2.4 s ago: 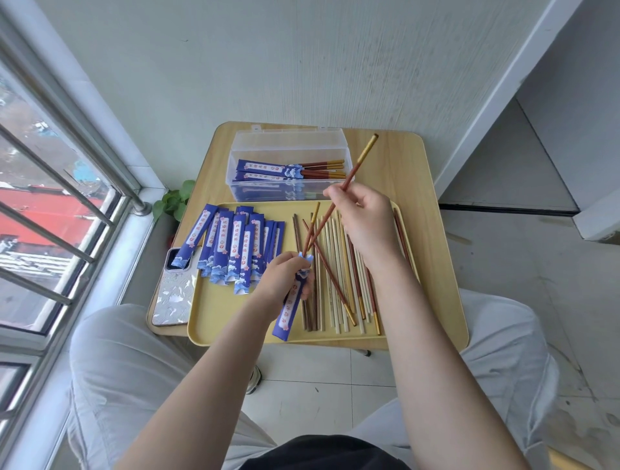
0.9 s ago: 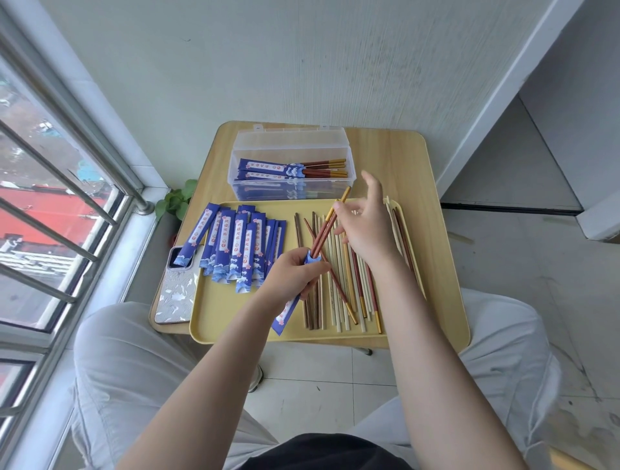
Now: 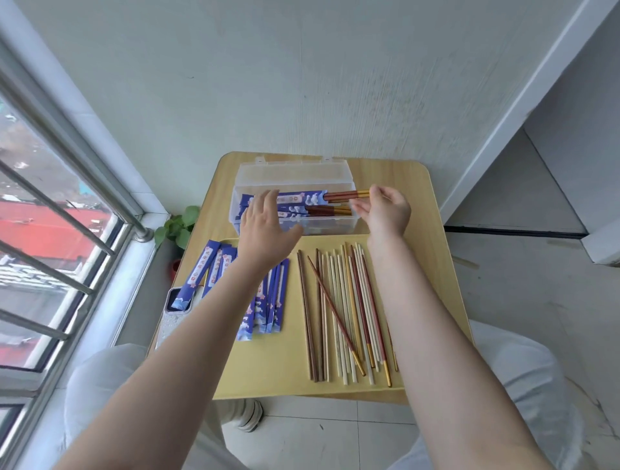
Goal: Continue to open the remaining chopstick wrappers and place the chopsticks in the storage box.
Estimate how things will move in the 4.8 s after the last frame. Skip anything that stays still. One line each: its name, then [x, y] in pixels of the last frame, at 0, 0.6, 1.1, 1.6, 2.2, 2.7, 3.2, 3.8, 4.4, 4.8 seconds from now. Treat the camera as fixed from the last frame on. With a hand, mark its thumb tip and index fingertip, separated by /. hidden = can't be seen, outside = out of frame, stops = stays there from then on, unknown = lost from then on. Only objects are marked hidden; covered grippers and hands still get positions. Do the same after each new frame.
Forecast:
blue paper chopstick sleeve: [286, 199] [274, 205] stops
red gold-tipped chopstick: [315, 199] [297, 203] stops
red gold-tipped chopstick: [317, 195] [299, 200] stops
blue paper chopstick sleeve: [248, 308] [248, 308] hidden hidden [240, 293] [273, 276] [268, 269] [273, 277] [281, 268] [281, 283]
red gold-tipped chopstick: [336, 314] [336, 314] [336, 314] [330, 314] [331, 283] [322, 280] [333, 290] [330, 281] [339, 270] [339, 276]
left hand: [297, 221]/[275, 188] [290, 226]/[274, 206] [279, 249]/[274, 255] [248, 289]/[246, 269] [238, 278]/[241, 281] [268, 256]/[266, 263] [263, 258]/[262, 264] [269, 264]/[279, 255] [273, 259]/[287, 278] [306, 272]/[309, 268]
right hand: [375, 192]/[374, 190] [342, 205]/[332, 205] [320, 239]/[317, 242] [325, 288]/[328, 295] [320, 267]/[320, 271] [308, 266]/[294, 269] [304, 272]/[304, 275] [293, 285]/[301, 272] [308, 263]/[312, 251] [313, 268]/[312, 262]

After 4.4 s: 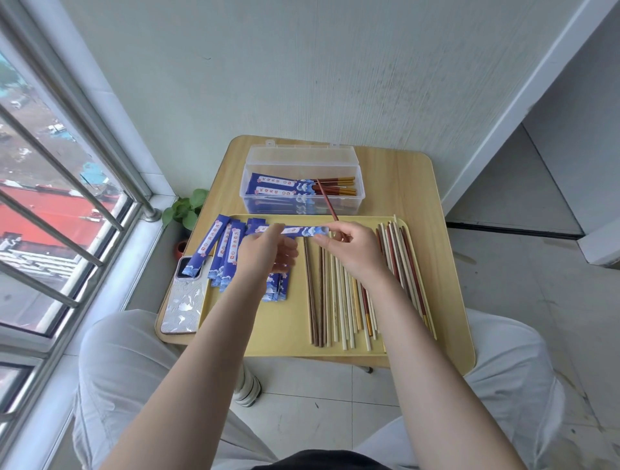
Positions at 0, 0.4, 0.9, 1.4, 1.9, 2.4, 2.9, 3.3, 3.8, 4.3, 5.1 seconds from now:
blue paper chopstick sleeve: [291, 231] [289, 246] [264, 249] [272, 253] [285, 259] [295, 271] [305, 286] [310, 295] [307, 295] [299, 302] [300, 301]
red gold-tipped chopstick: [344, 240] [343, 246] [355, 244] [352, 242] [344, 246] [333, 256] [311, 259] [317, 268] [311, 264] [313, 270] [319, 268]
red gold-tipped chopstick: [376, 299] [376, 299] [376, 299] [376, 299] [376, 299] [376, 299] [376, 299] [372, 294] [363, 253] [375, 207] [324, 262]
left hand: [282, 229]/[294, 247] [312, 242]/[315, 240] [278, 241]/[278, 234] [290, 248]/[294, 243] [303, 253]/[306, 246] [320, 266]/[320, 264] [312, 261]/[313, 264] [320, 268]/[318, 271] [317, 269]/[313, 271] [329, 275]/[318, 279] [339, 272]/[326, 281]
right hand: [315, 233]/[318, 223] [319, 238]/[318, 234] [345, 239]/[333, 237] [339, 236]/[326, 237] [324, 241]/[327, 238] [321, 241]/[316, 241] [372, 266]/[379, 260] [359, 278]/[362, 282] [354, 249]/[346, 236] [368, 213]/[358, 216] [352, 216]/[352, 196]

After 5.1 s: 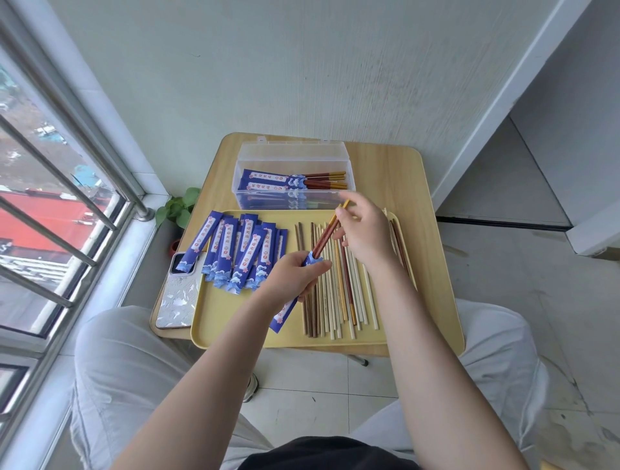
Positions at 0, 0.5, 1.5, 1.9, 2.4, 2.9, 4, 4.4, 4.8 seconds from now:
blue paper chopstick sleeve: [293, 293] [283, 237] [272, 180] stops
red gold-tipped chopstick: [311, 260] [304, 222] [296, 179] stops
red gold-tipped chopstick: [316, 254] [307, 218] [297, 175] stops
blue paper chopstick sleeve: [265, 253] [265, 253] [265, 253] [265, 253] [264, 252] [258, 226] [314, 268] [305, 274] [294, 275]
bunch of mixed chopsticks: [393, 266] [393, 266] [393, 266] [393, 266] [393, 266] [393, 266] [393, 266] [388, 266] [349, 275]
left hand: [331, 263]/[318, 272] [323, 225]/[312, 225] [298, 200]/[280, 177] [298, 201]/[281, 175] [276, 250]/[260, 245] [261, 234]/[255, 231] [322, 246]/[324, 265] [310, 253]/[313, 270] [295, 255]/[304, 271]
right hand: [342, 208]/[342, 189] [357, 184]/[352, 182] [333, 171]/[325, 181] [315, 181]/[322, 198] [283, 249]/[282, 255] [266, 246]/[282, 239] [343, 241]/[345, 248] [380, 264]/[395, 253] [374, 255]/[371, 255]

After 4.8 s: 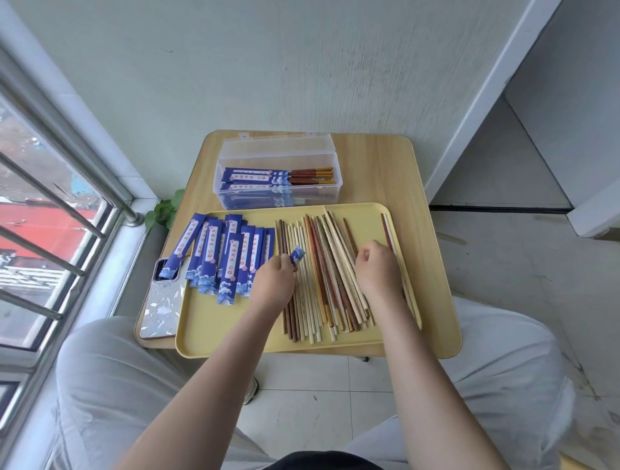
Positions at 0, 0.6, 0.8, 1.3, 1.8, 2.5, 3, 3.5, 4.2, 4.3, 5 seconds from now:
blue paper chopstick sleeve: [280, 276] [295, 286] [298, 286] [286, 296] [280, 299] [282, 305] [283, 316] [276, 314] [278, 304] [278, 302] [280, 281]
red gold-tipped chopstick: [358, 266] [359, 276] [360, 278] [347, 249] [360, 213] [285, 268] [286, 281] [284, 279] [292, 269] [292, 268] [298, 255]
red gold-tipped chopstick: hidden hidden hidden hidden [329, 275] [329, 275] [328, 274] [325, 226] [342, 205] [320, 231] [309, 238]
left hand: [282, 255]/[293, 271] [297, 263]/[309, 277] [300, 263]/[310, 278] [290, 255]/[308, 278] [289, 261]/[296, 290] [277, 251]/[300, 280] [292, 270]/[300, 274] [285, 266]/[301, 274] [290, 254]/[303, 278] [291, 253]/[304, 275] [299, 239]/[306, 261]
right hand: [365, 251]/[362, 250] [358, 270]/[364, 277] [357, 273]/[364, 279] [354, 246]/[341, 236] [362, 207]/[349, 221] [325, 263]/[329, 269] [328, 281]/[337, 259] [323, 232]/[318, 222] [341, 195]/[330, 213] [323, 214]/[317, 231] [343, 187]/[348, 169]

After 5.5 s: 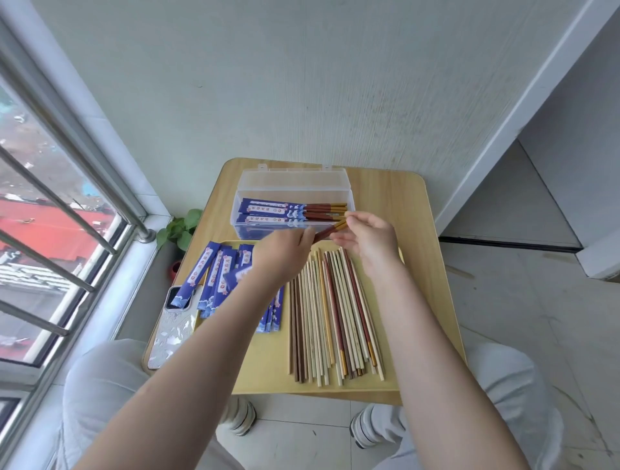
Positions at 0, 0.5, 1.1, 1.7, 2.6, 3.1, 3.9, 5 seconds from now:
blue paper chopstick sleeve: [274, 258] [279, 207] [272, 209] stops
red gold-tipped chopstick: [296, 246] [306, 208] [296, 208] stops
red gold-tipped chopstick: [299, 242] [308, 204] [298, 204] stops
blue paper chopstick sleeve: [278, 302] [278, 302] [278, 302] [278, 302] [295, 282] [317, 309] [287, 328] [280, 335]
red gold-tipped chopstick: [335, 310] [335, 310] [335, 310] [335, 310] [335, 310] [335, 310] [334, 314] [350, 251]
left hand: [308, 226]/[300, 249] [292, 224]/[277, 201] [293, 227]/[282, 209] [259, 297]/[251, 285] [263, 296]/[257, 272] [340, 309]/[324, 291] [297, 289]/[305, 314] [309, 304]/[298, 317]
right hand: [349, 222]/[345, 217] [360, 205]/[360, 203] [347, 206]/[337, 202] [281, 296]/[287, 304] [303, 285]/[305, 288] [329, 291]/[326, 294] [340, 310]/[340, 303] [339, 254]/[331, 259]

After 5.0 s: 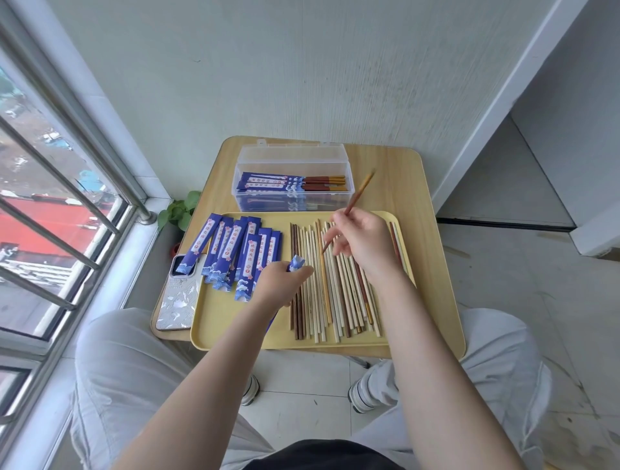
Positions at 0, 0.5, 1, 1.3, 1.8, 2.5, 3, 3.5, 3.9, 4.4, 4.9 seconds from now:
blue paper chopstick sleeve: [282, 293] [286, 294] [298, 300] [291, 308] [291, 310] [290, 311] [282, 303] [284, 297] [287, 289] [288, 282] [279, 201]
red gold-tipped chopstick: [348, 212] [358, 208] [314, 264] [304, 272] [302, 278] [300, 278] [295, 269] [301, 265] [305, 257] [305, 252] [312, 195]
red gold-tipped chopstick: [359, 276] [359, 276] [359, 276] [359, 276] [359, 276] [354, 266] [351, 218] [362, 204] [325, 226] [309, 251] [314, 192]
left hand: [309, 268]/[299, 281] [319, 273]/[306, 280] [335, 276]/[320, 280] [326, 269]/[316, 276] [316, 277]/[311, 280] [314, 277]/[309, 281] [314, 267]/[304, 272] [318, 267]/[310, 271] [324, 262]/[311, 267] [320, 256]/[306, 261] [322, 209]/[299, 169]
right hand: [338, 215]/[330, 220] [356, 201]/[343, 216] [343, 220]/[343, 199] [362, 249]/[358, 254] [355, 270]/[366, 262] [351, 261]/[353, 268] [344, 218]/[339, 213] [359, 201]/[347, 216] [321, 229]/[332, 230] [347, 200]/[338, 192] [369, 183]/[367, 184]

